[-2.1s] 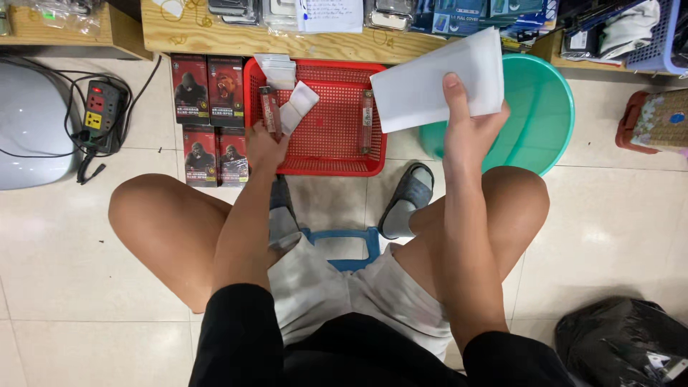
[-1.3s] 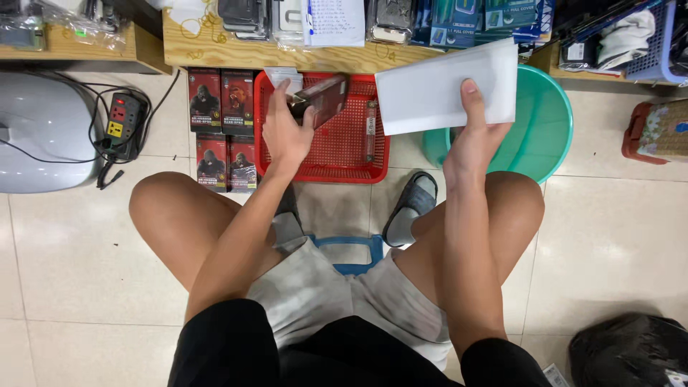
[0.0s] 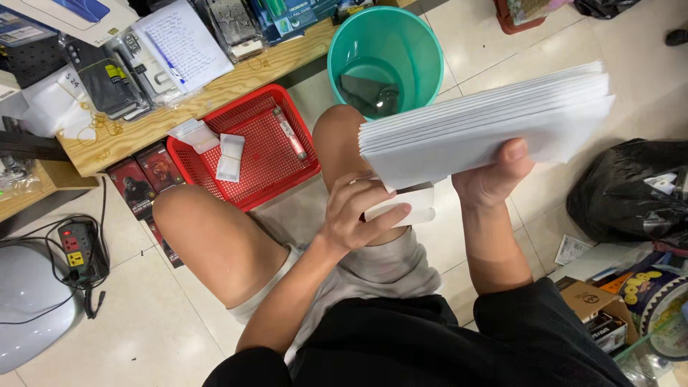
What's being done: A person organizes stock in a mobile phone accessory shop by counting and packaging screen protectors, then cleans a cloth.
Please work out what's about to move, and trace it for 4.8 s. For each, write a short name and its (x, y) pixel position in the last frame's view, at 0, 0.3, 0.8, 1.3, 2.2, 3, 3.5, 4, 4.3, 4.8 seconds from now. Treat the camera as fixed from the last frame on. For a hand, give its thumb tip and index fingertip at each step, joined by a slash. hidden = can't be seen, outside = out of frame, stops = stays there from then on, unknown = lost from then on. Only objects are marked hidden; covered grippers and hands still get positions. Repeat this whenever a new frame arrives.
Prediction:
stack of white screen protector sleeves: (484, 127) (488, 165) (506, 180) (490, 167) (528, 132) (492, 123) (502, 179) (518, 257) (523, 264) (501, 216)
red and black screen protector box: (396, 202) (397, 218) (399, 233) (396, 227) (409, 219) (409, 217) (385, 214) (383, 224) (387, 225) (393, 219)
left hand: (406, 203)/(410, 206) (393, 210)/(401, 219) (406, 221)/(404, 235) (393, 218)/(390, 224) (404, 225)/(389, 209) (405, 212)/(406, 217) (388, 213)/(381, 215) (386, 251)/(392, 249) (390, 245)/(402, 246) (378, 237)/(383, 243)
right hand: (530, 146)/(524, 102) (517, 185)/(526, 136) (510, 200)/(505, 148) (479, 188)/(483, 145) (554, 123)/(524, 85) (512, 130)/(499, 99) (526, 173)/(521, 138) (560, 241)/(552, 243) (561, 252)/(560, 254) (529, 241)/(503, 195)

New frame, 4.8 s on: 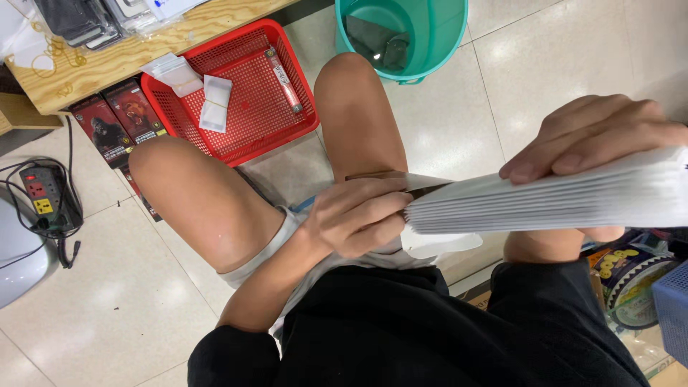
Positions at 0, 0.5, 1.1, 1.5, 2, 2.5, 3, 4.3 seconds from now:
stack of white screen protector sleeves: (548, 199) (544, 163) (510, 201) (443, 218) (400, 198) (394, 174) hidden hidden
red and black screen protector box: (414, 190) (412, 216) (401, 216) (383, 224) (400, 216) (396, 191) (396, 171) (348, 129)
left hand: (395, 210)/(400, 217) (380, 188)/(387, 198) (391, 196)/(375, 184) (400, 201)/(397, 177) (405, 208)/(384, 166) (387, 196)/(377, 173) (372, 212)/(378, 167) (335, 140)/(334, 101)
right hand: (582, 231)/(553, 174) (518, 189)/(518, 138) (501, 156)/(467, 170) (427, 197)/(400, 186) (447, 228)/(411, 196) (411, 218)/(417, 175) (432, 170)/(432, 144) (364, 148)/(378, 116)

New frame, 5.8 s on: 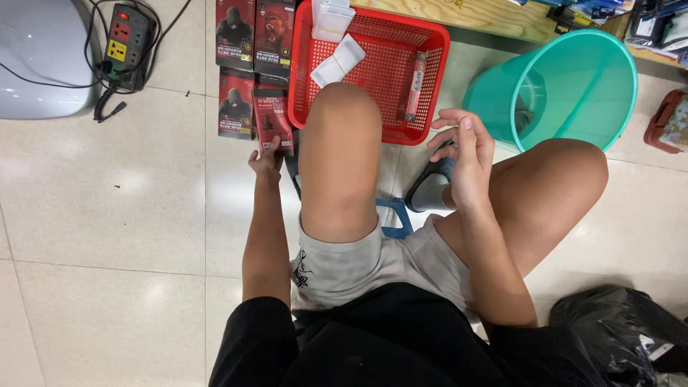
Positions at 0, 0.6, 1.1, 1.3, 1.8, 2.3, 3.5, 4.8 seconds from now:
red and black screen protector box: (273, 120) (272, 122) (280, 104) stops
teal plastic bucket: (554, 95) (554, 95) (554, 95) (554, 95) (532, 121) (513, 145) (489, 148) (489, 148)
gray cloth: (523, 116) (523, 116) (523, 116) (523, 116) (523, 116) (451, 147) (454, 119) (510, 117)
left hand: (276, 136)/(255, 151) (269, 136)/(252, 149) (246, 134)/(240, 156) (234, 137)/(214, 140) (568, 122)/(565, 105) (436, 152)/(435, 139) (432, 135)/(427, 129) (494, 111)/(493, 112)
right hand: (467, 117)/(441, 112) (457, 118)/(439, 113) (495, 109)/(490, 104) (513, 139)/(544, 127) (469, 175)/(479, 162) (439, 199)/(456, 168) (601, 184)/(608, 180) (608, 163)/(602, 156)

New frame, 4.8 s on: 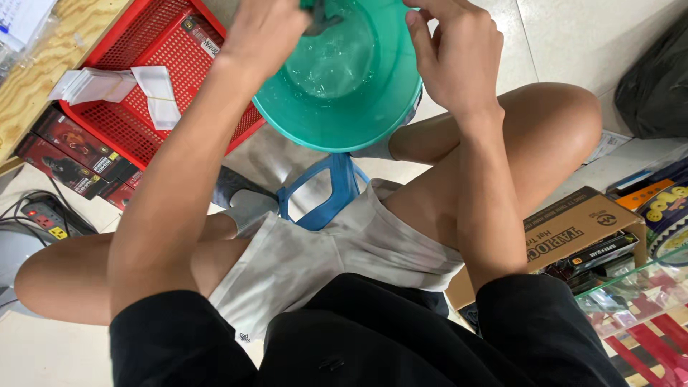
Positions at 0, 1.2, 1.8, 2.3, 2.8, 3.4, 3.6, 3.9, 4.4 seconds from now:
gray cloth: (317, 15) (320, 57) (323, 36) (316, 38) (337, 79) (348, 78) (346, 78) (346, 84) (349, 71)
left hand: (291, 33)/(292, 34) (314, 52)/(316, 31) (307, 36)/(280, 22) (291, 59)/(281, 32) (321, 90)/(317, 84) (353, 104)/(345, 91) (354, 103)/(342, 88) (357, 97)/(345, 91) (375, 100)/(347, 57)
right hand: (416, 13)/(406, 6) (327, 78)/(333, 60) (341, 36)/(350, 30) (357, 47)/(362, 40) (347, 94)/(364, 97) (353, 85)/(363, 89) (352, 84)/(363, 87) (357, 80)/(365, 85) (347, 89)/(368, 95)

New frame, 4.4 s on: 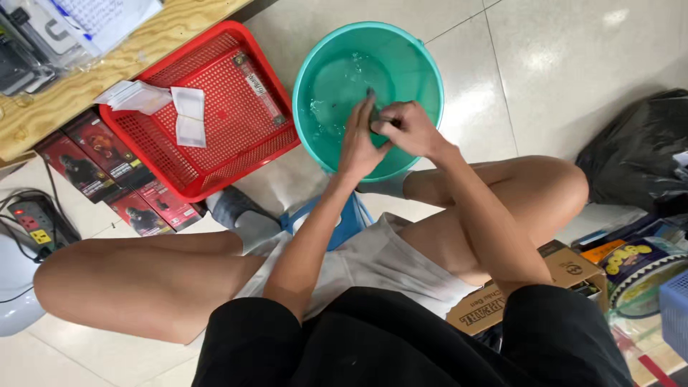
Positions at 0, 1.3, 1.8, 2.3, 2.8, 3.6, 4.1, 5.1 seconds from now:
gray cloth: (375, 114) (354, 95) (347, 111) (349, 121) (347, 108) (364, 132) (360, 116) (360, 112)
left hand: (391, 140)/(372, 103) (334, 76)/(327, 71) (321, 63)/(334, 69) (351, 71)/(360, 87) (325, 76)/(327, 86) (372, 119)/(367, 119) (358, 126)/(351, 125) (351, 104)/(349, 106)
right hand: (374, 127)/(390, 135) (361, 104)/(363, 81) (365, 114)/(364, 96) (335, 133)/(342, 140) (352, 116)/(356, 113) (348, 146)/(363, 147) (369, 115)/(370, 119) (350, 126)/(365, 134)

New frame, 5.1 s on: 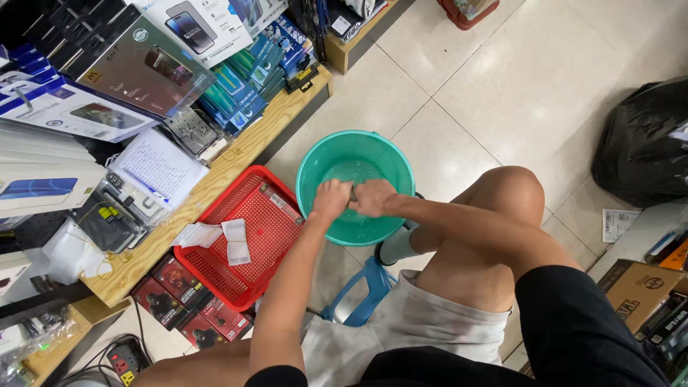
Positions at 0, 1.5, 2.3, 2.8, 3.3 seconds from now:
teal plastic bucket: (355, 187) (355, 187) (346, 151) (337, 123) (328, 137)
gray cloth: (353, 195) (351, 208) (353, 187) (347, 155) (313, 153)
left hand: (344, 192)/(345, 194) (355, 217)/(344, 216) (348, 195)/(341, 188) (341, 166)/(335, 164) (316, 160)/(312, 156)
right hand: (345, 206)/(361, 209) (358, 212)/(351, 197) (354, 197)/(361, 180) (347, 167)/(351, 148) (325, 158)/(329, 155)

